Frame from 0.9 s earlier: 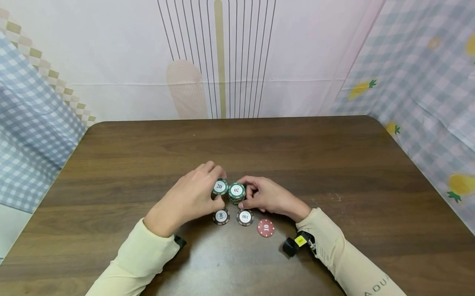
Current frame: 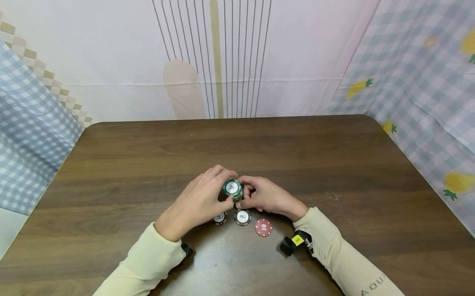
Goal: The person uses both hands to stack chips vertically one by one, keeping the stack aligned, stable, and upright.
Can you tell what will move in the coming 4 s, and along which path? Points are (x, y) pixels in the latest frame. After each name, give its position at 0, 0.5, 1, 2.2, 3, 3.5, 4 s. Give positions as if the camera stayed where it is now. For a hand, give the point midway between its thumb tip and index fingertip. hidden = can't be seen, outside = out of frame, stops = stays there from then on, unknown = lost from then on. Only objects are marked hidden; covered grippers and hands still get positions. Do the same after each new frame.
black 100 poker chip: (219, 217) (219, 217) (219, 217) (219, 217) (218, 217) (215, 213) (213, 202)
left hand: (235, 187) (238, 189) (239, 189) (221, 218) (217, 219) (216, 217) (213, 205)

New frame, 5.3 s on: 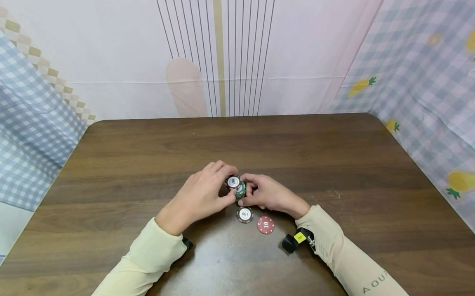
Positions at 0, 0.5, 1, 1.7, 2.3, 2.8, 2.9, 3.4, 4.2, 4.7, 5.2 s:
left hand: (236, 182) (239, 184) (240, 186) (240, 187) (243, 191) (246, 210) (245, 213) (235, 214) (238, 194) stops
right hand: (239, 196) (238, 195) (238, 195) (238, 195) (240, 196) (243, 192) (243, 192) (242, 192) (245, 194) (245, 194) (249, 204)

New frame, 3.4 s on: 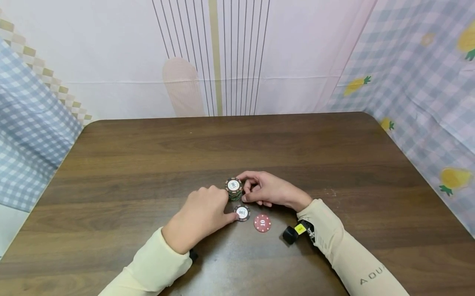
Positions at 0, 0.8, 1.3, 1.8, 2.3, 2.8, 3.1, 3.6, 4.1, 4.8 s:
black 100 poker chip: (242, 212) (242, 212) (242, 212) (242, 212) (242, 212) (242, 211) (244, 206) (246, 199) (241, 183) (236, 184)
left hand: (233, 213) (236, 193) stops
right hand: (239, 191) (242, 193) (242, 193) (246, 202) (243, 211) (247, 213) (248, 210) (247, 202) (240, 185) (234, 185)

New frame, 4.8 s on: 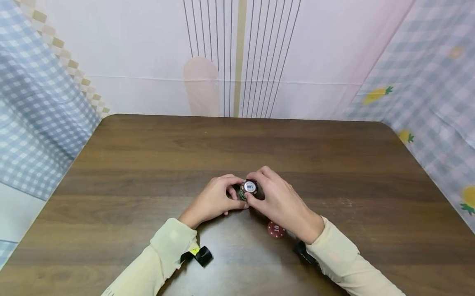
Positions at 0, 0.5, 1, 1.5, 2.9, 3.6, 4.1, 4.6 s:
red 10 poker chip: (276, 229) (276, 229) (276, 229) (275, 228) (267, 210) (260, 190) (251, 186) (249, 186)
right hand: (249, 188) (248, 187) (259, 200) (278, 222) (273, 213) (263, 194) (251, 186) (248, 187)

